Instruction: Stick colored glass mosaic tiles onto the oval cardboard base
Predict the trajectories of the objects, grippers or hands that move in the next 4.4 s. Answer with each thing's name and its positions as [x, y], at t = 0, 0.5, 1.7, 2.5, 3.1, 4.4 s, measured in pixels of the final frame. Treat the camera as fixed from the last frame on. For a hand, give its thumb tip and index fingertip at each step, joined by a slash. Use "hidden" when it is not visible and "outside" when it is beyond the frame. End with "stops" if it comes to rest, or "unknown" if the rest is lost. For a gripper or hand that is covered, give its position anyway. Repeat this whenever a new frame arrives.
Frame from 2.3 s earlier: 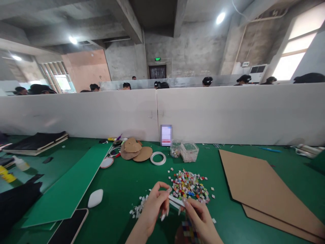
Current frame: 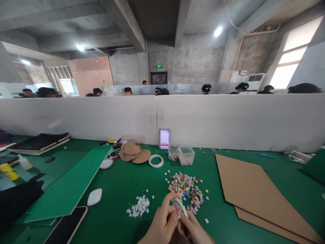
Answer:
white double-sided tape roll: [182, 213] [184, 217] [186, 213] [189, 209] [191, 210] [188, 211]
left hand: [179, 208]/[179, 197] [183, 209]/[179, 196] [177, 220]/[178, 227] [183, 217]/[180, 225] [186, 214]/[181, 223] [181, 208]/[175, 222]
right hand: [178, 209]/[176, 216] [182, 211]/[182, 228] [183, 208]/[180, 213] [185, 210]/[185, 226] [186, 208]/[185, 225] [185, 214]/[185, 231]

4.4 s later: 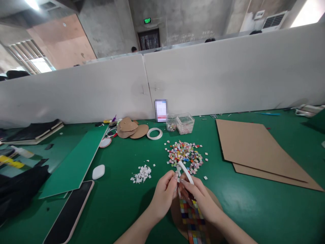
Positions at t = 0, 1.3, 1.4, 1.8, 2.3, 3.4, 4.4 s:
right hand: [183, 179]/[184, 192] [181, 182]/[171, 179] [182, 183]/[171, 177] [184, 182]/[174, 179] [184, 183]/[174, 178] [183, 183]/[179, 194] [181, 183]/[180, 195]

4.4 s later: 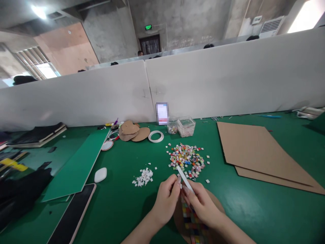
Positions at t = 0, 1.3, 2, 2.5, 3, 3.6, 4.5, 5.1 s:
left hand: [180, 180]/[177, 191] [180, 180]/[179, 191] [181, 180]/[178, 191] [181, 181]/[183, 192] [182, 182]/[184, 191] [183, 183]/[181, 192] [183, 184]/[184, 193] [184, 184]/[185, 193]
right hand: [184, 186]/[182, 198] [184, 179]/[185, 196] [181, 181]/[183, 192] [181, 180]/[189, 192] [180, 181]/[188, 192] [180, 181]/[183, 193] [183, 181]/[184, 191] [183, 183]/[185, 192]

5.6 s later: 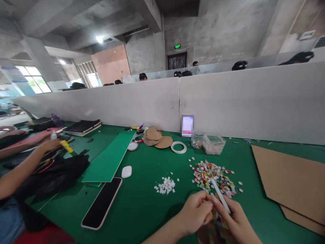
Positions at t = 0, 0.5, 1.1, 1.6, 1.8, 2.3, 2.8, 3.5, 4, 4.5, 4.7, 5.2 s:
white double-sided tape roll: [220, 197] [214, 193] [217, 193] [217, 194] [217, 194] [216, 194] [217, 196] [218, 204] [219, 206] [219, 203] stops
scrap of white tape backing: hidden hidden hidden hidden hidden hidden [210, 203] [207, 196] [175, 185] [167, 180] hidden hidden
left hand: [212, 204]/[215, 207] [207, 197]/[208, 200] [212, 197]/[211, 204] [210, 200]/[210, 206] [210, 203]/[210, 206] [209, 200]/[210, 203] [210, 199]/[207, 205] [206, 197]/[205, 201] [176, 180]/[175, 187] [165, 181]/[168, 182] [166, 179]/[169, 183] [201, 196]/[198, 211]
right hand: [212, 201]/[215, 212] [207, 197]/[201, 192] [213, 199]/[208, 195] [210, 198]/[205, 200] [210, 200]/[204, 201] [211, 198]/[205, 199] [215, 194]/[207, 198] [218, 192]/[215, 205] [217, 191]/[214, 201] [223, 189]/[218, 206] [223, 190]/[218, 206] [222, 204]/[212, 211]

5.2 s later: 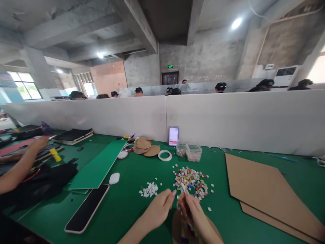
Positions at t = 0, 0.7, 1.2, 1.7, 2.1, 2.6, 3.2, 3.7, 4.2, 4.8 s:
white double-sided tape roll: [185, 197] [186, 199] [191, 194] [192, 195] [192, 195] [190, 196] [204, 187] [210, 189] [207, 190] [203, 187]
small glass mosaic tile: hidden [178, 200] [179, 232] hidden hidden hidden hidden outside outside outside
left hand: [174, 192]/[172, 205] [184, 198]/[177, 208] [182, 233]/outside [182, 239]/outside [179, 240]/outside outside [178, 243]/outside outside outside [175, 196]/[174, 194]
right hand: [187, 195]/[182, 204] [187, 193]/[185, 212] [185, 194]/[185, 202] [184, 194]/[183, 199] [183, 195]/[182, 198] [182, 196]/[182, 200] [193, 188]/[193, 186] [195, 188]/[199, 184] [193, 190]/[197, 187] [195, 185]/[196, 186]

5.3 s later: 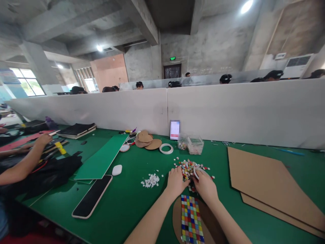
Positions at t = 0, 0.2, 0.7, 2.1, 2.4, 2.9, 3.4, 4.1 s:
white double-sided tape roll: [199, 174] [198, 174] [198, 173] [187, 164] [185, 162] [185, 162] [183, 161] [189, 160]
small glass mosaic tile: hidden hidden [182, 170] [178, 163] [176, 162] [177, 163] [176, 163] [174, 164]
left hand: [189, 181]/[181, 169] [186, 178]/[181, 172] [181, 172]/[181, 173] [178, 163]/[179, 161] [175, 161]/[177, 159] [177, 161]/[176, 160] [177, 162]/[176, 160] [175, 164]/[175, 161]
right hand: [194, 176]/[194, 174] [194, 175]/[193, 175] [194, 175]/[194, 175] [182, 164]/[180, 161] [178, 164]/[178, 159] [180, 165]/[179, 160] [178, 164]/[176, 159] [181, 163]/[182, 158]

